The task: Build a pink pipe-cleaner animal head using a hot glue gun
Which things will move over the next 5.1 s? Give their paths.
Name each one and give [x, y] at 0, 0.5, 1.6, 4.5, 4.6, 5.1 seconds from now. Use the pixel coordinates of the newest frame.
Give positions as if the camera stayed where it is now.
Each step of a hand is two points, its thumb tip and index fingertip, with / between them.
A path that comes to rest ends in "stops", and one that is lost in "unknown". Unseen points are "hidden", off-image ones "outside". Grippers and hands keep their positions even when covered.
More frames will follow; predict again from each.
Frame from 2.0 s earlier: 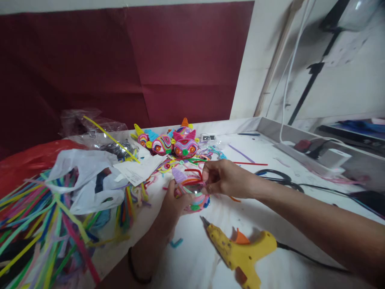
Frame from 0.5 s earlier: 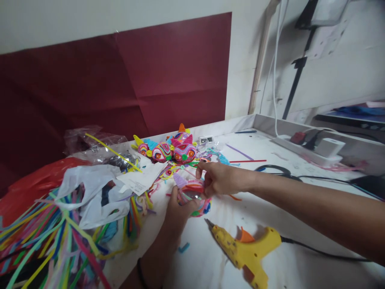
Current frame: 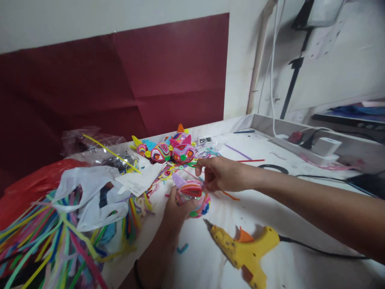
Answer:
pink pipe-cleaner animal head with lilac ears: [192, 196] [191, 195] [180, 191] [183, 192] stops
large black-handled scissors: [268, 169] [268, 169] [268, 169] [264, 209] [261, 211] [249, 209]
left hand: [195, 199]/[186, 188] [197, 198]/[187, 187] [189, 191]/[175, 183] [189, 188]/[178, 184] stops
right hand: [207, 191]/[199, 179] [204, 193]/[197, 178] [190, 193]/[183, 174] [273, 225]/[251, 195] [269, 223]/[246, 194] [256, 218]/[233, 192]

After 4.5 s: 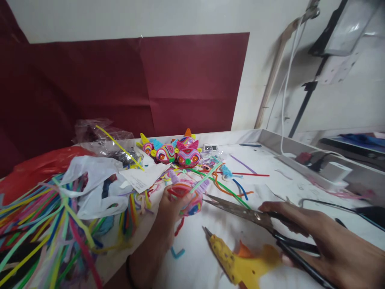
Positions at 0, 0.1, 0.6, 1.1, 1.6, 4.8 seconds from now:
large black-handled scissors: [269, 225] [265, 226] [253, 221] [250, 222] [252, 221] hidden
mint green pipe cleaner: [205, 179] [205, 178] [206, 179] [208, 179] [211, 180] [226, 236]
right hand: [276, 243]/[256, 208] [272, 240]/[251, 206] [259, 232]/[238, 202] [254, 233]/[236, 203] [257, 231]/[242, 207] unknown

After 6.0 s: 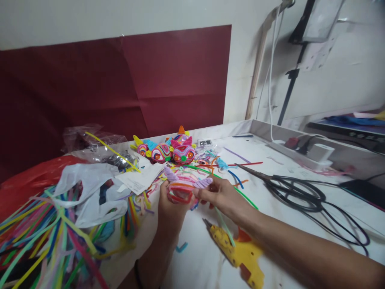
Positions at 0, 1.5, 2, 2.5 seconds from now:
left hand: [192, 193]/[172, 181] [194, 192]/[178, 183] [192, 190]/[177, 182] [193, 190]/[182, 184]
right hand: [192, 192]/[200, 193] [201, 195]/[209, 195] [222, 202]/[222, 204] [268, 255]/[242, 247]

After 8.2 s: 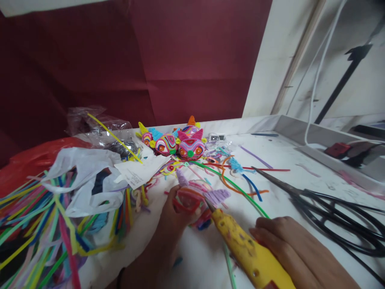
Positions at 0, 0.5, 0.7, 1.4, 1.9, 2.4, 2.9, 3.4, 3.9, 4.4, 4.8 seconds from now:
pink pipe-cleaner animal head with lilac ears: hidden [191, 199] [188, 196] [183, 192] [183, 192] [187, 195] [187, 196] [190, 197] [201, 199] stops
yellow hot glue gun: [250, 250] [264, 241] [258, 244] [241, 254] [245, 257] stops
right hand: [269, 280]/[247, 237] [263, 259]/[245, 229] unknown

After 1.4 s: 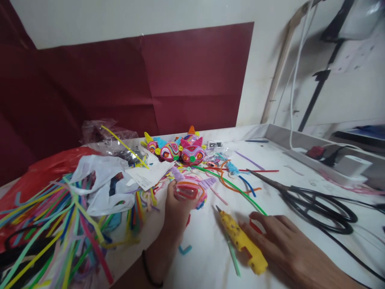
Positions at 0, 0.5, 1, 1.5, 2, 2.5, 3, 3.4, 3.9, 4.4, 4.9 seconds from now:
pink pipe-cleaner animal head with lilac ears: [189, 190] [190, 190] [194, 190] [194, 191] [197, 193] [205, 193] [207, 194] stops
left hand: [198, 192]/[181, 180] [200, 193]/[180, 178] [203, 195]/[181, 178] [205, 196]/[184, 180] [206, 198]/[188, 181] [204, 197]/[193, 181] [205, 198]/[195, 185] [199, 191]/[196, 185] [197, 190]/[193, 186] [199, 191]/[194, 186] [198, 191]/[195, 183]
right hand: [260, 244]/[241, 225] [263, 237]/[240, 225] [207, 194]/[220, 161] [205, 194]/[214, 166] [212, 199]/[215, 172] [218, 193]/[220, 170] [222, 195]/[221, 172] [221, 192]/[221, 170] [219, 194]/[220, 171] [219, 193]/[221, 170] [219, 191]/[221, 170]

